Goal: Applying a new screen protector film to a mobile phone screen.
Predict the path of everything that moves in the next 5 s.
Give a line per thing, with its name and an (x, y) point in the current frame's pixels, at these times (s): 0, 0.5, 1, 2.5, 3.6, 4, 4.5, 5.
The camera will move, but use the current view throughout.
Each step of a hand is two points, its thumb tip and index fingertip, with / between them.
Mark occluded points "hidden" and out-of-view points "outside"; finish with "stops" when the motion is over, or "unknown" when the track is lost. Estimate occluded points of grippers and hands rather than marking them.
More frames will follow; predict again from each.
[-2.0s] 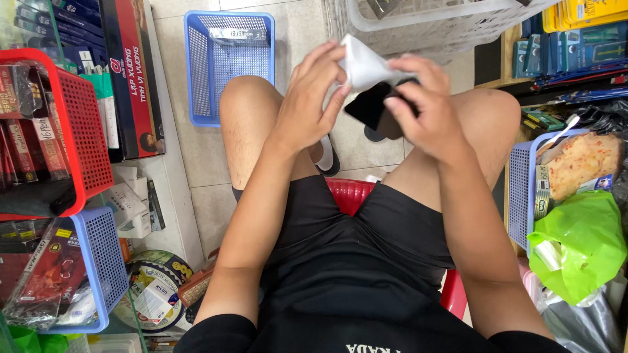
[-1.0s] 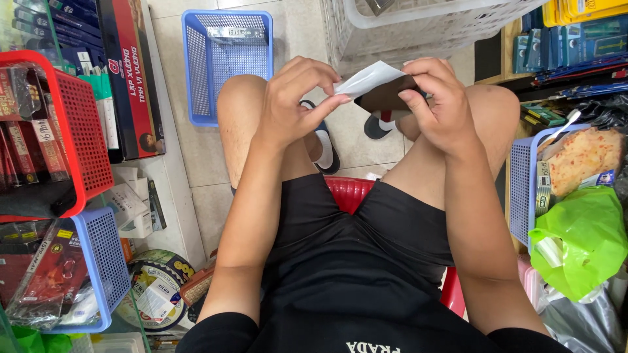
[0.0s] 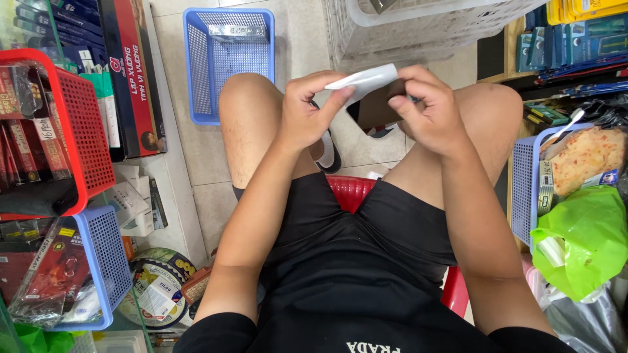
black glass screen protector: (378, 106) (482, 74) (448, 67) (413, 63) hidden hidden hidden hidden
white protective sleeve: (363, 81) (367, 97) (356, 111) (358, 103) (369, 89) (385, 70) (382, 68) (361, 108)
printed screen protector box: hidden hidden hidden hidden hidden outside outside (386, 47)
left hand: (350, 92)/(351, 82) (358, 102)/(362, 91) (362, 98)/(364, 84) (357, 85)/(360, 78) (369, 88)/(372, 81) outside outside (345, 105)/(337, 76)
right hand: (393, 102)/(401, 100) (495, 87)/(495, 75) (464, 70)/(478, 61) (412, 82)/(438, 58) (374, 96)/(380, 77) (427, 58)/(432, 53) (427, 54)/(430, 49) (396, 95)/(397, 87)

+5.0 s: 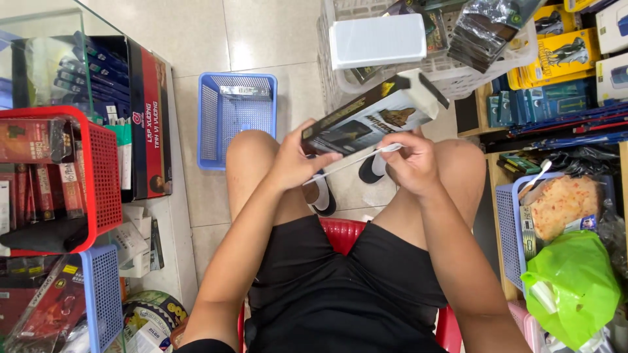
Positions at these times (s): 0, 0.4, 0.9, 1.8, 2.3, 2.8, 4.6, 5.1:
white protective sleeve: (353, 161) (359, 178) (377, 177) (369, 164) (356, 159) hidden hidden hidden
printed screen protector box: (373, 114) (363, 164) (343, 168) (345, 175) (346, 178) (345, 164) hidden outside
white protective sleeve: (378, 40) (378, 40) (378, 40) (378, 40) (378, 40) (378, 40) (390, 47) (397, 48)
left hand: (339, 158)/(333, 134) (348, 177)/(330, 140) (341, 170)/(329, 146) (346, 177)/(334, 154) (348, 180)/(337, 154) (348, 170)/(323, 148) unknown
right hand: (382, 151)/(383, 145) (370, 180)/(365, 173) (394, 169)/(395, 170) (382, 164)/(383, 157) (370, 164)/(368, 160) (392, 155)/(401, 155) (426, 45)/(443, 38) (430, 38)/(438, 30)

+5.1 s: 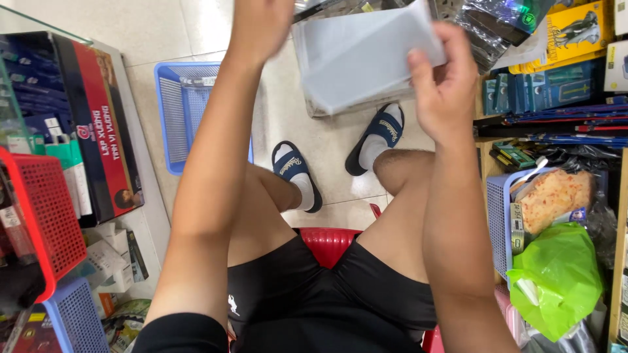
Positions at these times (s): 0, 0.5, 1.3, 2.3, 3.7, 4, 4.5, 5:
black glass screen protector: hidden (337, 107) hidden (327, 155) (314, 146) (341, 141) (367, 113) (399, 100)
white protective sleeve: (373, 59) (314, 138) (319, 164) (310, 125) (288, 111) (307, 137) (301, 127) (315, 142)
left hand: (307, 1)/(306, 1) (316, 150)/(332, 147) (332, 184)/(354, 159) (296, 145)/(358, 144) (288, 121)/(333, 126) (320, 148)/(342, 135) (309, 130)/(313, 119) (316, 140)/(314, 132)
right hand: (413, 54)/(422, 42) (340, 127)/(351, 122) (353, 137)/(357, 133) (371, 117)/(379, 96) (330, 137)/(308, 88) (355, 119)/(357, 96) (399, 102)/(408, 89) (457, 94)/(469, 73)

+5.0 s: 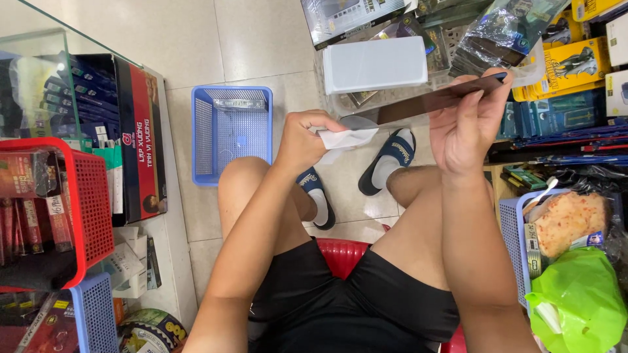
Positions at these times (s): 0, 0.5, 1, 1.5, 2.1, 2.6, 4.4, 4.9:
printed screen protector box: (353, 17) (353, 17) (353, 17) (353, 17) (378, 9) hidden hidden hidden
black glass screen protector: (424, 102) (416, 94) (391, 106) hidden hidden hidden hidden hidden
white protective sleeve: (345, 140) (343, 150) (347, 149) (337, 137) (411, 85) (435, 64) hidden hidden
white protective sleeve: (376, 65) (376, 65) (376, 65) (376, 65) (376, 65) (376, 65) (376, 65) (399, 56)
left hand: (347, 138)/(346, 130) (358, 150)/(353, 140) (355, 136)/(353, 130) (340, 118)/(339, 111) (372, 21)/(355, 1) unknown
right hand: (478, 94)/(487, 77) (468, 81)/(476, 68) (410, 96)/(431, 80) (354, 142)/(354, 115) (424, 92)/(432, 73) (461, 74)/(467, 64) (387, 89)/(419, 52) (387, 86)/(432, 42)

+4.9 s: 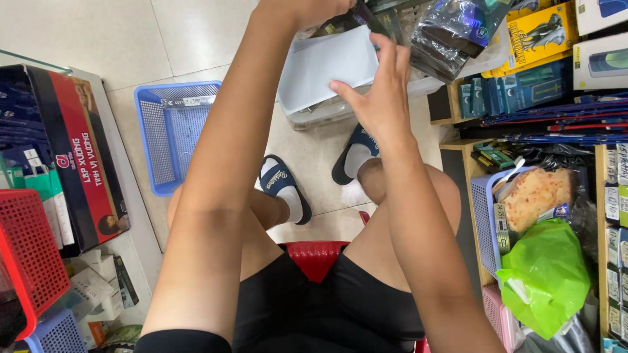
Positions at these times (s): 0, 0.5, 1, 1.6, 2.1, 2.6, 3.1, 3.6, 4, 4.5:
black glass screen protector: hidden hidden hidden hidden hidden hidden hidden hidden (383, 102) (312, 150)
white protective sleeve: (329, 67) (319, 80) (324, 84) (264, 183) (273, 174) (273, 176) (280, 160) (280, 171) (259, 151) (260, 167)
right hand: (334, 85)/(375, 34) (345, 75)/(378, 43) (368, 70)/(390, 51) (346, 139)/(365, 138) (336, 119)/(328, 124) (321, 130)/(320, 127) (319, 113)/(321, 115) (327, 122)/(323, 118) (458, 76)/(450, 73) (343, 97)/(339, 93)

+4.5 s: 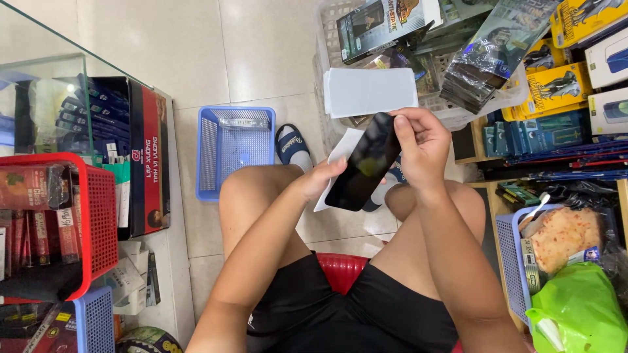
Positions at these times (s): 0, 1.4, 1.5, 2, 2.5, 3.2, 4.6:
black glass screen protector: (364, 162) (326, 129) (332, 131) (373, 149) (443, 115) (423, 118) (382, 124)
white protective sleeve: (339, 157) (325, 184) (326, 188) (344, 150) (338, 138) (341, 139) (348, 153)
left hand: (345, 157)/(381, 159) (299, 119)/(338, 114) (306, 122)/(344, 121) (354, 147)/(367, 154) (343, 138)/(344, 134) (348, 143)/(345, 135) (352, 142)/(353, 135)
right hand: (398, 118)/(394, 115) (340, 177)/(316, 142) (348, 167)/(322, 133) (390, 117)/(389, 108) (498, 114)/(498, 103) (486, 118)/(486, 113) (406, 115)/(427, 109)

